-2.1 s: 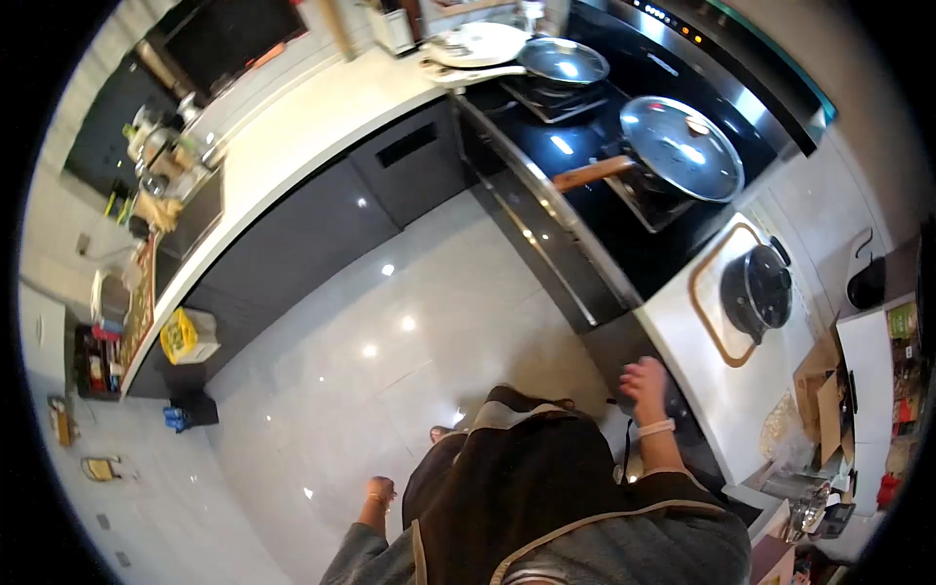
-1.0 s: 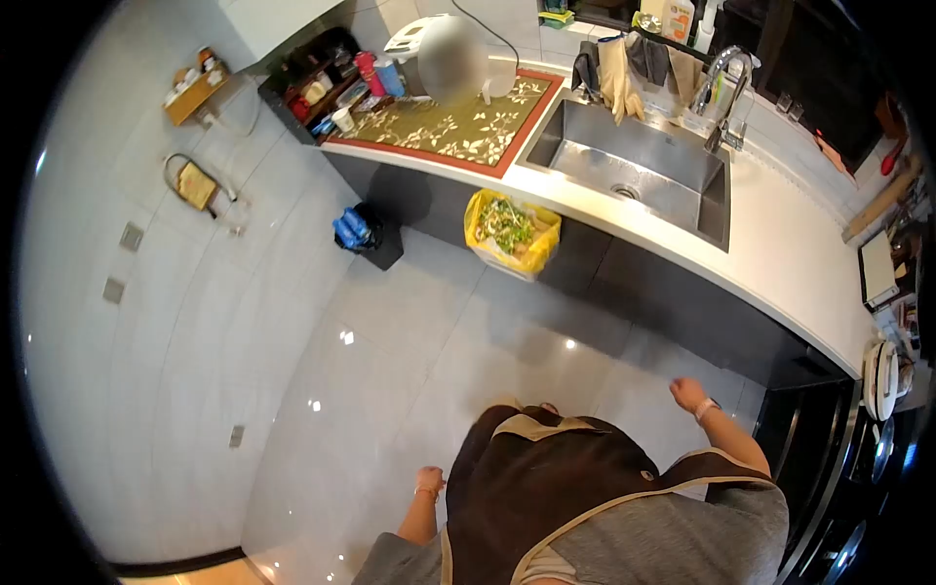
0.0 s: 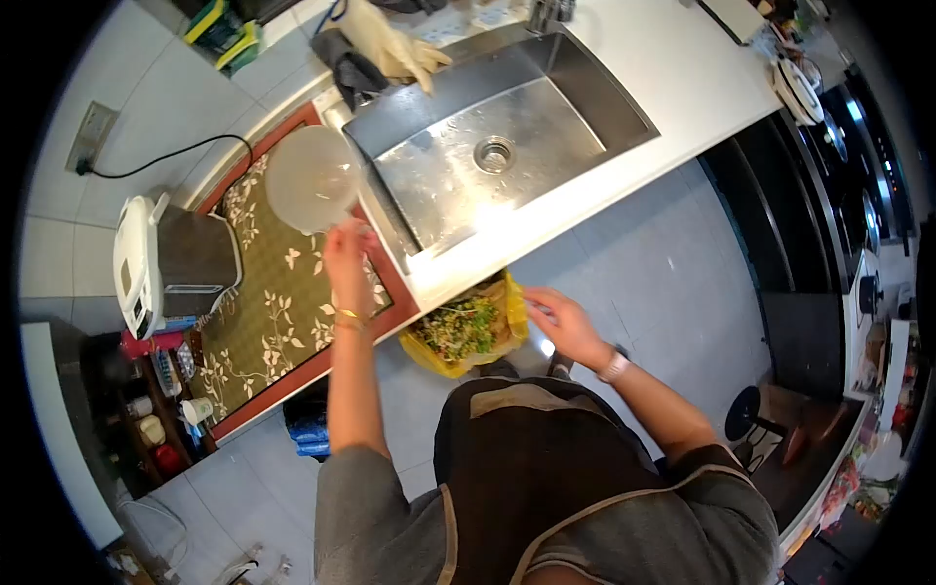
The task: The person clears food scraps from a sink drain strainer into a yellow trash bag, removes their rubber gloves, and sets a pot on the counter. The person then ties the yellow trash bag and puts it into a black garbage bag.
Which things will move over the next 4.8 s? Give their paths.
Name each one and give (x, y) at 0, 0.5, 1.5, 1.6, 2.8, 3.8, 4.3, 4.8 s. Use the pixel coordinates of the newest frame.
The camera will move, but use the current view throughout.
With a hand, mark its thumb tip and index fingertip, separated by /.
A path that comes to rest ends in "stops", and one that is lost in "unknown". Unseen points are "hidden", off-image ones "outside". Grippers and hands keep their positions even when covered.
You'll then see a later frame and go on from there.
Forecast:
translucent plastic measuring jug: (313, 180) (658, 261) hidden hidden hidden hidden hidden hidden
yellow trash bag: (465, 329) (465, 329) (448, 370) (449, 370) hidden hidden hidden (469, 328)
beige hanging trash bin: (468, 333) (468, 333) (443, 371) (445, 371) hidden hidden hidden (472, 325)
dark gray cabinet door: (498, 269) (498, 269) (474, 345) (476, 344) hidden hidden hidden (501, 261)
left hand: (348, 223)/(358, 224) (580, 280)/(565, 266) (531, 364)/(538, 365) (531, 365)/(540, 362) (644, 229)/(635, 231) (724, 213)/(717, 215) (735, 261)/(727, 266) (738, 389)/(736, 390)
right hand: (531, 312)/(527, 294) (661, 305)/(656, 302) (469, 267)/(466, 252) (473, 270)/(469, 254) (760, 303)/(754, 305) (828, 193)/(831, 193) (819, 176)/(820, 173) (773, 251)/(767, 240)

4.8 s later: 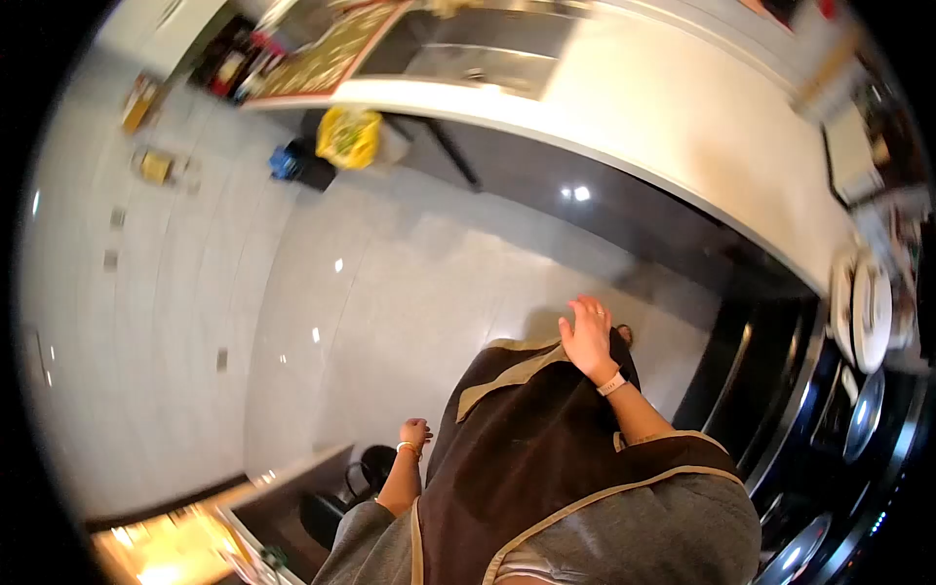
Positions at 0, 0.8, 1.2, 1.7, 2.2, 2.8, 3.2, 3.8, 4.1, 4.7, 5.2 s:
yellow trash bag: (348, 136) (348, 136) (348, 136) (337, 127) (338, 128) (326, 105) (334, 115) (337, 118) (344, 124) stops
left hand: (424, 419)/(427, 421) (308, 263)/(313, 267) (315, 154)/(314, 155) (309, 110)/(312, 116) (299, 118)/(296, 118) (315, 114)/(323, 107) (337, 117)/(337, 119) (335, 121)/(336, 123) (342, 122)/(342, 125) (334, 123)/(341, 120) (339, 122)/(348, 118)
right hand: (564, 319)/(572, 303) (421, 129)/(427, 129) (378, 128)/(386, 128) (376, 129)/(379, 136) (365, 147)/(371, 154) (319, 119)/(332, 101) (329, 117)/(340, 106) (331, 121)/(337, 111) (344, 124)/(348, 118) (334, 130)/(335, 129) (342, 125)/(340, 119)

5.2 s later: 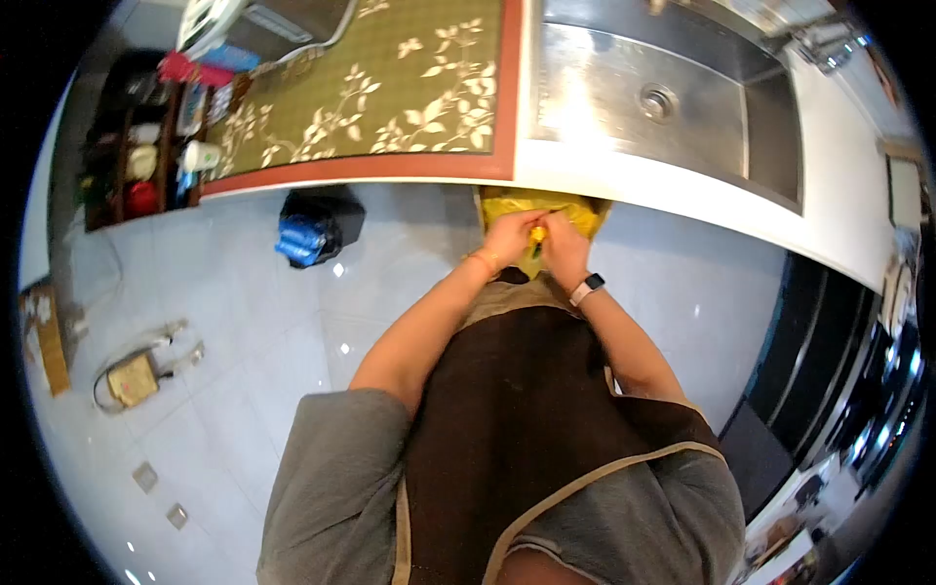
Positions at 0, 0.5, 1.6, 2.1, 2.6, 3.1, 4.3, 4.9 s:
yellow trash bag: (540, 222) (537, 222) (500, 233) stops
black garbage bag: (309, 235) (309, 235) (309, 235) (305, 231) (327, 270) (339, 278) (301, 273) (259, 310)
black plastic trash bin: (333, 221) (333, 221) (333, 221) (326, 227) (349, 261) (339, 265) stops
left hand: (535, 224)/(544, 210) (532, 224)/(535, 221) (316, 327)/(311, 320) (297, 301)/(299, 299) (285, 254)/(289, 254) (293, 272)/(303, 272) (274, 287)/(279, 292) (206, 327)/(213, 331)
right hand: (550, 233)/(542, 223) (552, 235)/(547, 229) (349, 282)/(353, 282) (324, 224)/(331, 222) (355, 229)/(357, 244) (357, 190)/(358, 187) (311, 264)/(314, 268) (246, 332)/(254, 336)

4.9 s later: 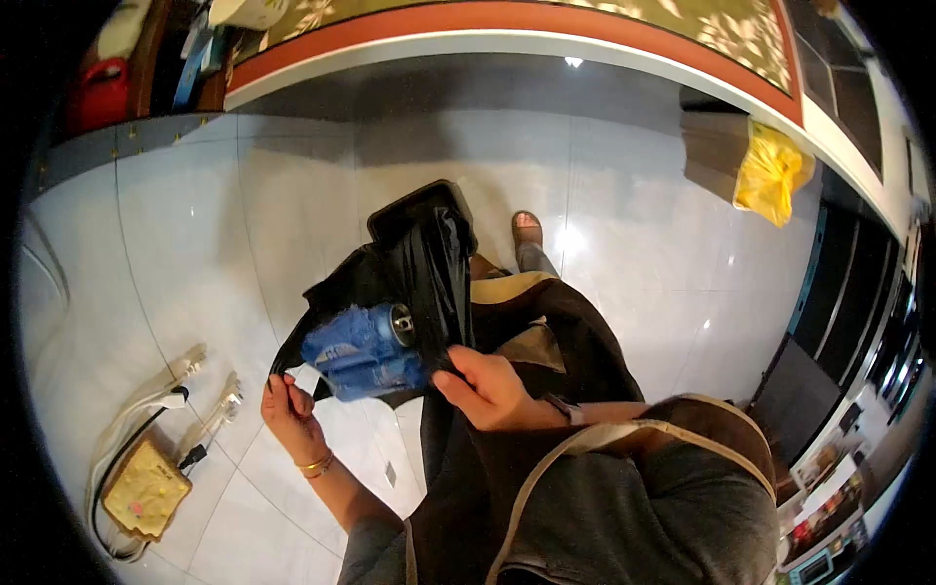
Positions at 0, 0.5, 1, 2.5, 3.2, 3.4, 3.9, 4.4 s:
yellow trash bag: (771, 173) (771, 173) (771, 173) (771, 173) (769, 178) (789, 197) (815, 203) (841, 229)
black garbage bag: (388, 314) (573, 319) (664, 269) (665, 234) (660, 237) (662, 239) (655, 235) (655, 233)
left hand: (270, 378)/(287, 381) (415, 282)/(423, 286) (547, 257)/(549, 264) (590, 239)/(593, 233) stops
right hand: (438, 379)/(460, 381) (626, 397)/(634, 409) (703, 282)/(705, 292) (685, 245)/(685, 239) (782, 187)/(784, 179) (803, 222)/(806, 213) (851, 230)/(853, 229) (890, 287)/(890, 292)

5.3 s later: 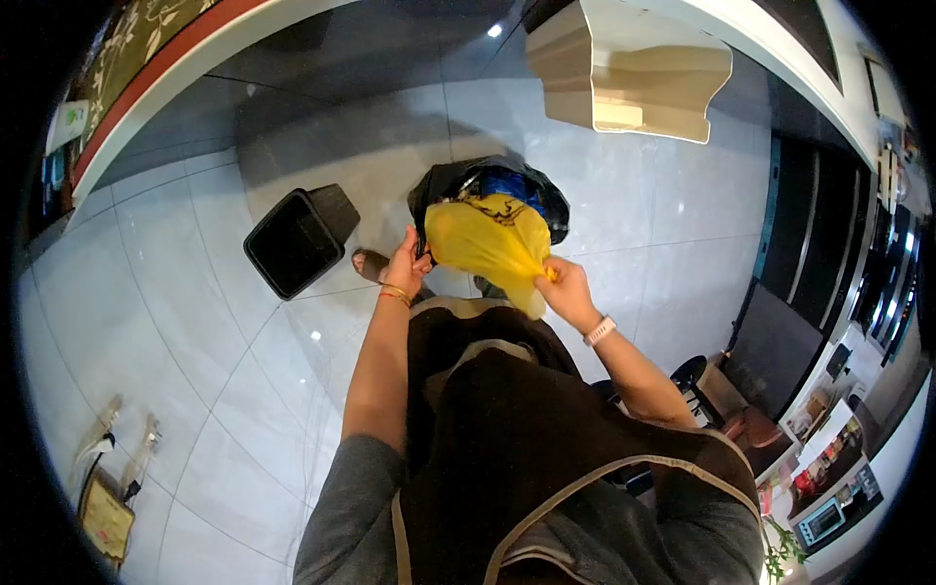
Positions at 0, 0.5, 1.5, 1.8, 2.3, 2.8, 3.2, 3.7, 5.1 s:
yellow trash bag: (490, 243) (475, 205) (479, 214) (423, 279) (331, 395) (281, 387) (276, 383) (273, 371) (260, 357)
black garbage bag: (488, 197) (492, 192) (481, 207) (433, 274) (321, 391) (275, 387) (272, 379) (269, 375) (270, 352)
left hand: (410, 226)/(433, 233) (399, 214)/(409, 228) (410, 233)/(418, 243) (371, 328)/(380, 328) (328, 429)/(331, 426) (289, 424)/(290, 420) (284, 417)/(282, 413) (271, 414)/(271, 406) (252, 392)/(254, 382)
right hand: (540, 279)/(542, 273) (505, 244)/(506, 237) (547, 208)/(545, 220) (472, 285)/(479, 303) (316, 355)/(328, 366) (246, 365)/(253, 358) (252, 357)/(251, 346) (252, 329)/(249, 321) (478, 412)/(480, 407)

